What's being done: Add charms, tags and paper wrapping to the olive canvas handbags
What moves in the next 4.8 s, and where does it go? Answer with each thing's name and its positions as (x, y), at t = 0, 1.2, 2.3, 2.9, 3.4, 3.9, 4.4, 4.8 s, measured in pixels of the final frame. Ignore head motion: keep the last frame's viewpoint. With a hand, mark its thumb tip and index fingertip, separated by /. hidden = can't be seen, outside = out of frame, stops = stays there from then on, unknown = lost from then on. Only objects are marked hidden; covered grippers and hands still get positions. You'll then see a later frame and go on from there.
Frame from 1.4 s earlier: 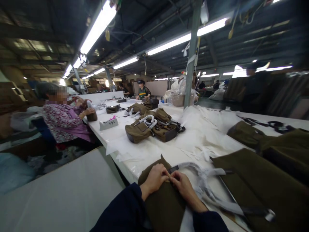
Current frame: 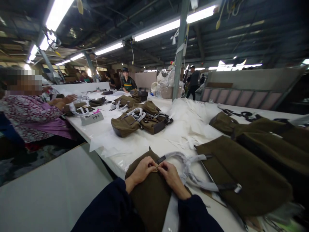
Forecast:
olive canvas handbag with wrapped handles: (150, 192) (150, 192) (150, 192) (150, 192) (150, 192) (150, 192) (162, 199) (161, 197)
olive canvas handbag with wrapped handles: (241, 175) (241, 175) (241, 175) (236, 175) (265, 159) hidden hidden hidden
brown hang tag with barcode: (157, 169) (156, 168) (159, 169) (156, 171) (158, 170) (160, 170) (152, 168) (151, 170)
right hand: (159, 168)/(159, 170) (160, 167)/(159, 170) (162, 167)/(161, 160) (240, 161)/(245, 155) (295, 151)/(293, 154) unknown

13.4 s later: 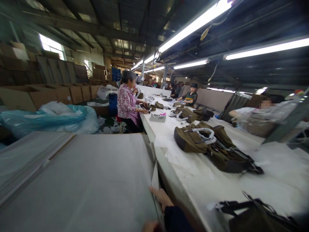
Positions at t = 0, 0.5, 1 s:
large white wrapping paper sheet: hidden (105, 187) (105, 178)
left hand: outside (87, 180)/(82, 175) unknown

